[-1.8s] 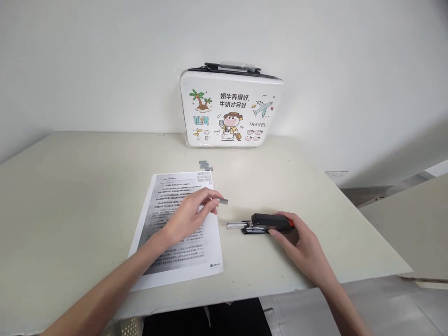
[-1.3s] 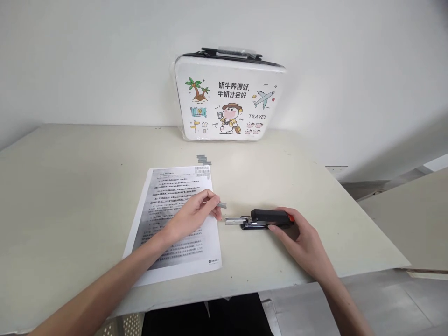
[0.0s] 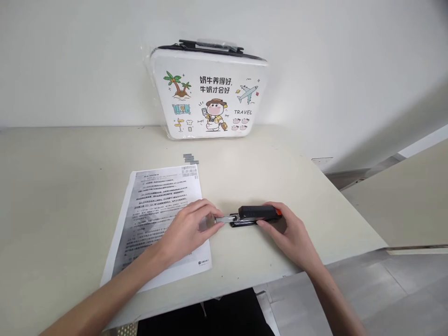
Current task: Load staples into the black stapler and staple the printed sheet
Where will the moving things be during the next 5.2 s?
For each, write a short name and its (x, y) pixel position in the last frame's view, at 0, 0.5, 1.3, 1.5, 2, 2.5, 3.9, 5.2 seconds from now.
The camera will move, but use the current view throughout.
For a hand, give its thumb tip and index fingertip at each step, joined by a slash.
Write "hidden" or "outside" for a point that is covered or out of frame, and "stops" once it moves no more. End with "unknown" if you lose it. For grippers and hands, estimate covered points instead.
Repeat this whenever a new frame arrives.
black stapler with orange button: (255, 215) (255, 218) (246, 226) (246, 226) (248, 221) (247, 223) (247, 224) (231, 227)
printed paper sheet: (161, 223) (161, 223) (161, 223) (161, 223) (161, 230) (159, 268) (176, 277) (183, 288)
left hand: (223, 223)/(223, 220) (220, 231)/(221, 232) (234, 237)/(226, 231) (224, 230)/(220, 218) (171, 177)/(166, 172) (187, 189)/(181, 187) (208, 263)/(226, 239) (220, 272)/(234, 241)
right hand: (262, 220)/(264, 208) (265, 220)/(264, 209) (256, 229)/(252, 216) (257, 230)/(253, 218) (258, 227)/(257, 217) (257, 228)/(257, 216) (258, 214)/(253, 208) (221, 200)/(219, 208)

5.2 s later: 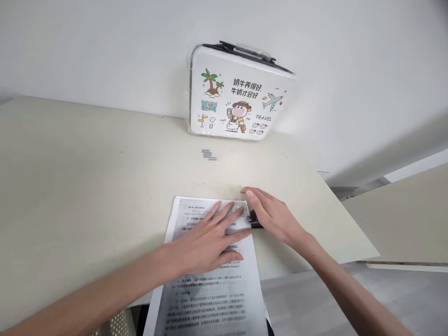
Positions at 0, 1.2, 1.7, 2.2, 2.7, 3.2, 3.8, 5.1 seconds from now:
black stapler with orange button: (256, 219) (255, 219) (258, 219) (255, 220) (251, 220) (286, 219) (286, 224) (310, 214)
printed paper sheet: (209, 271) (209, 273) (209, 273) (210, 273) (210, 271) (209, 267) (202, 263) (254, 237)
left hand: (243, 259)/(255, 232) (244, 259)/(255, 232) (244, 260)/(254, 232) (245, 258)/(255, 233) (245, 259)/(257, 231) (244, 259)/(257, 229) (236, 246)/(235, 223) (223, 256)/(233, 216)
right hand: (251, 193)/(241, 202) (248, 193)/(241, 202) (252, 191)/(242, 203) (248, 194)/(241, 201) (247, 197)/(239, 200) (242, 200)/(235, 190) (303, 216)/(291, 224) (309, 217)/(311, 211)

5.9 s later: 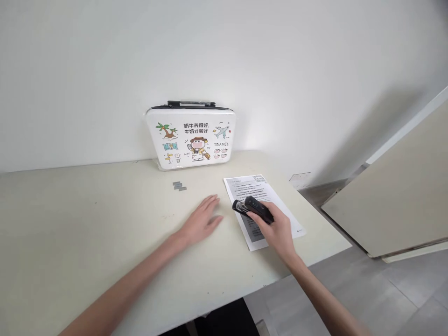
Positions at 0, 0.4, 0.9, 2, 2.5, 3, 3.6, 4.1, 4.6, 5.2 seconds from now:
black stapler with orange button: (254, 209) (197, 210) (197, 211) (193, 210) (194, 211) (193, 210) (194, 211) (189, 215) (186, 219) (192, 209)
left hand: (224, 217)/(222, 201) (160, 207)/(165, 208) (180, 220)/(181, 214) (171, 219)/(176, 207) (135, 197)/(153, 201) (122, 198)/(141, 201) (133, 198)/(149, 203) (153, 208)/(168, 207) (156, 211)/(166, 208) (157, 211)/(162, 211)
right hand: (250, 213)/(253, 207) (192, 214)/(195, 208) (215, 190)/(210, 193) (208, 201)/(206, 206) (206, 201)/(204, 207) (206, 202)/(205, 208) (199, 216)/(201, 207) (208, 217)/(196, 216) (205, 220)/(190, 223) (212, 213)/(198, 209)

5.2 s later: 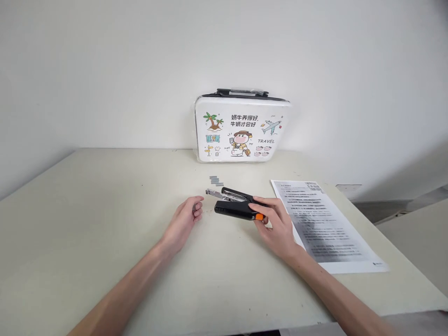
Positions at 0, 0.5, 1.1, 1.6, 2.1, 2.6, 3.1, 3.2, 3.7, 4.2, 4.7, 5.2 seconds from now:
black stapler with orange button: (238, 205) (238, 204) (242, 201) (200, 185) (186, 176) stops
printed paper sheet: (320, 223) (320, 223) (320, 223) (320, 223) (320, 223) (320, 223) (320, 223) (320, 223) (320, 223) (315, 219) (297, 234) (233, 260)
gray strip of staples: hidden hidden hidden (192, 210) (189, 209) (225, 206) (331, 201) (347, 201) stops
left hand: (201, 200)/(205, 201) (221, 216)/(225, 201) (204, 203)/(202, 192) (191, 201)/(195, 201) (186, 200)/(194, 198) (206, 200)/(219, 201) (209, 197)/(220, 201) (210, 197)/(220, 201) (213, 197)/(222, 203) (218, 202)/(224, 207) (237, 229)/(237, 224) (231, 230)/(231, 209)
right hand: (260, 214)/(249, 208) (259, 214)/(250, 207) (252, 210)/(252, 202) (202, 194)/(208, 190) (193, 205)/(195, 196) (223, 208)/(220, 207) (345, 202)/(342, 201) (351, 202)/(347, 201) (353, 217)/(347, 208) (332, 242)/(328, 218) (311, 258)/(310, 228) (241, 284)/(246, 245)

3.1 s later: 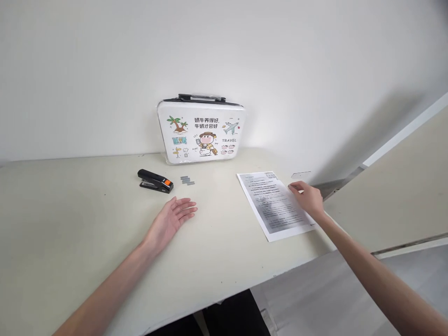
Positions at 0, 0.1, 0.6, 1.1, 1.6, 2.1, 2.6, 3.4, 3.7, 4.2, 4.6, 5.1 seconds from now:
black stapler with orange button: (155, 181) (155, 181) (155, 181) (155, 181) (155, 181) (155, 181) (155, 181) (156, 183) (165, 175) (250, 215) (249, 221) (249, 223)
printed paper sheet: (273, 203) (273, 203) (273, 203) (271, 203) (256, 217) (200, 251) (193, 254) (187, 248) stops
gray strip of staples: (282, 188) (294, 186) stops
left hand: (178, 198)/(189, 200) (179, 198)/(190, 200) (182, 197)/(191, 202) (186, 200)/(193, 204) (204, 221)/(205, 217) (201, 224)/(201, 206) (196, 230)/(195, 207) (151, 183)/(156, 179) (163, 176)/(162, 172) (247, 219)/(241, 213) (247, 227)/(243, 217) (235, 228)/(229, 227)
right hand: (291, 187)/(290, 187) (295, 186)/(294, 186) (296, 197)/(293, 192) (284, 219)/(280, 201) (269, 235)/(266, 211) (213, 269)/(214, 234) (231, 275)/(230, 241) (246, 246)/(242, 221) (247, 243)/(242, 221) (274, 206)/(260, 207) (269, 212)/(257, 214) (259, 223)/(254, 213)

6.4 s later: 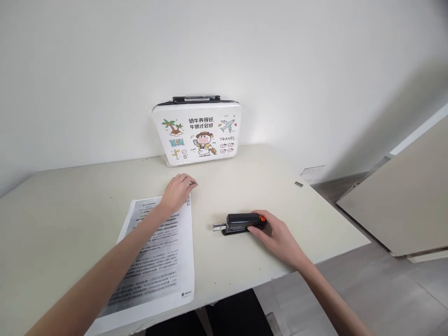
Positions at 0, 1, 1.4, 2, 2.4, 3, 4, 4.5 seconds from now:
black stapler with orange button: (244, 223) (245, 223) (244, 223) (244, 224) (241, 225) (242, 227) (239, 227) (230, 228)
printed paper sheet: (151, 254) (151, 254) (151, 254) (151, 254) (151, 254) (142, 280) (159, 280) (170, 280)
left hand: (195, 185)/(196, 186) (220, 229)/(223, 227) (222, 230)/(223, 227) (233, 232)/(230, 227) (186, 196)/(183, 195) (195, 208)/(191, 210) (213, 264)/(226, 243) (221, 270)/(231, 245)
right hand: (252, 226)/(250, 216) (252, 227)/(251, 217) (252, 227)/(252, 216) (252, 227)/(251, 219) (251, 230)/(250, 222) (251, 231)/(250, 223) (240, 205)/(238, 211) (224, 203)/(223, 211)

